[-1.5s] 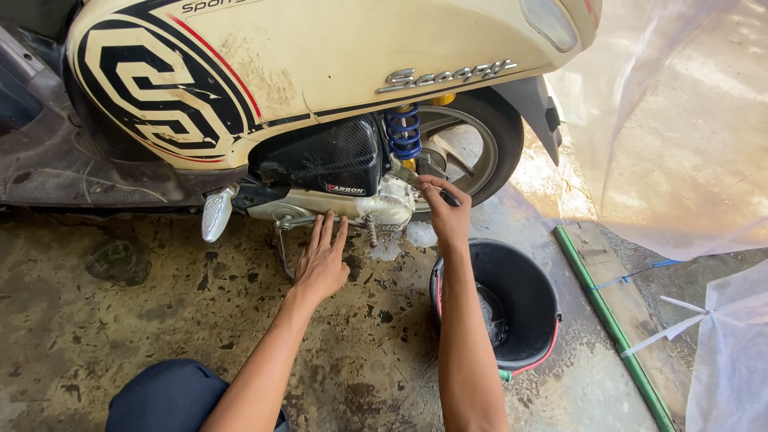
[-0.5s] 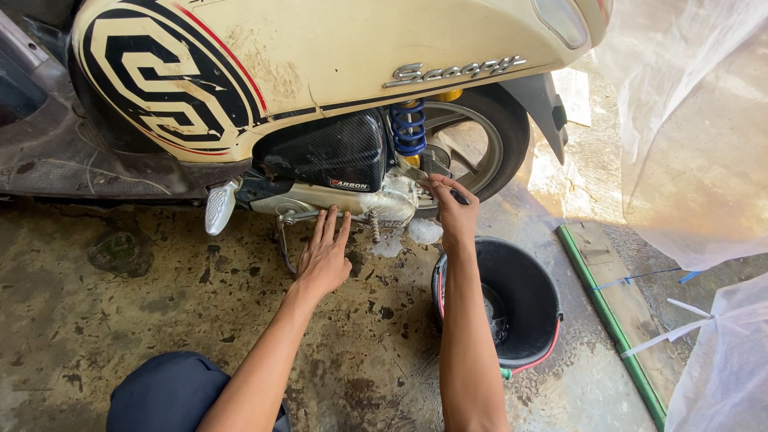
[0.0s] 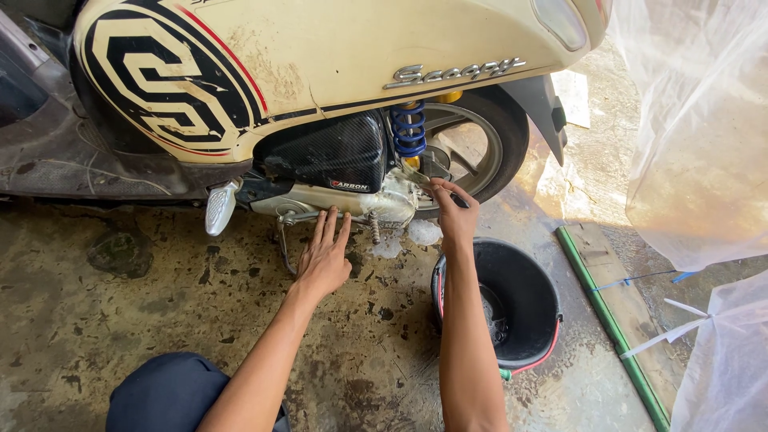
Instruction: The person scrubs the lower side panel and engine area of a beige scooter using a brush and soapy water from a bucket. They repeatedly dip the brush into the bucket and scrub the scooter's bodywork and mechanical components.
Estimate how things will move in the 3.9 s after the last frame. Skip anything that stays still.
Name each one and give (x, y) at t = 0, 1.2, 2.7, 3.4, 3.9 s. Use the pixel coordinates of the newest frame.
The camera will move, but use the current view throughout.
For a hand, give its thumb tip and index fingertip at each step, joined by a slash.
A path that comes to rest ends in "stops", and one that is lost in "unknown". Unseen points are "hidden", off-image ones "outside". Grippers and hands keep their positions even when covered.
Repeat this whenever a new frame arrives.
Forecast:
small black-handled paintbrush: (434, 186) (433, 194) (421, 194) (411, 207) (424, 192)
right hand: (433, 188)/(434, 181) (429, 193)/(427, 185) (415, 197)/(412, 189) (408, 209)/(401, 201) (416, 193)/(411, 186)

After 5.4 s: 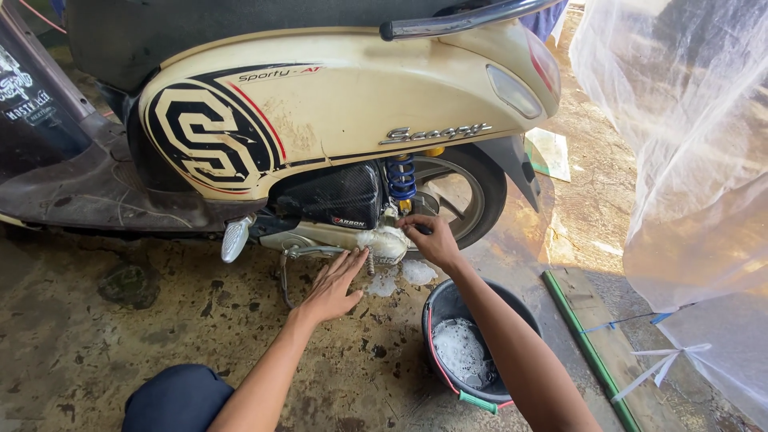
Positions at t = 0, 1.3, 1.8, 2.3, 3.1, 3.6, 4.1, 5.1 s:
small black-handled paintbrush: (409, 224) (405, 226) (398, 232) (393, 242) (399, 236) (410, 243) (420, 227) (419, 229)
right hand: (404, 231)/(397, 227) (402, 234)/(394, 229) (401, 236)/(395, 233) (397, 251)/(391, 248) (400, 244)/(395, 240) (413, 248)/(406, 246) (419, 233)/(415, 230) (417, 232)/(415, 231)

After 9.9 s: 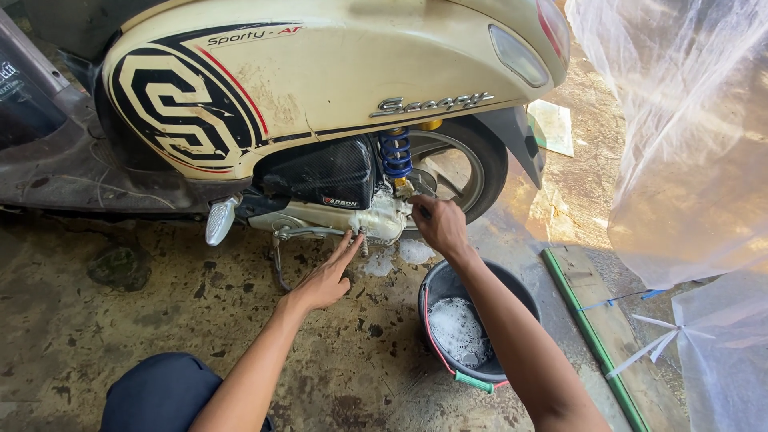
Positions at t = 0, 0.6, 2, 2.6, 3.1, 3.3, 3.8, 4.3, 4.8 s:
small black-handled paintbrush: (414, 203) (407, 205) (410, 202) (471, 230) (470, 316) (467, 321) (484, 266) (492, 235) (406, 203)
left hand: (343, 278)/(361, 234) (343, 278)/(361, 234) (343, 278)/(360, 234) (417, 267)/(439, 241) (435, 309)/(446, 288) (435, 309)/(445, 287) (435, 284)/(446, 254) (401, 262)/(415, 231) (359, 265)/(356, 228)
right hand: (412, 212)/(408, 204) (405, 213)/(400, 210) (407, 209)/(402, 202) (478, 228)/(470, 227) (467, 325)/(477, 323) (464, 326)/(473, 324) (482, 261)/(480, 261) (490, 239)/(486, 236) (403, 207)/(399, 204)

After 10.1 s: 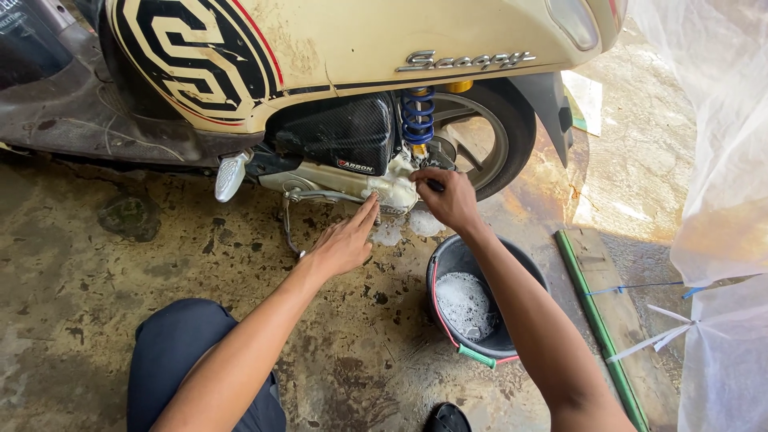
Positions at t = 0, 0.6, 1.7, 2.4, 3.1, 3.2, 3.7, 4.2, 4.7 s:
right hand: (417, 185)/(409, 179) (418, 189)/(409, 184) (417, 182)/(410, 177) (424, 183)/(416, 176) (430, 177)/(422, 169) (427, 179)/(414, 169) (421, 181)/(411, 173) (420, 181)/(411, 177) (420, 187)/(413, 183)

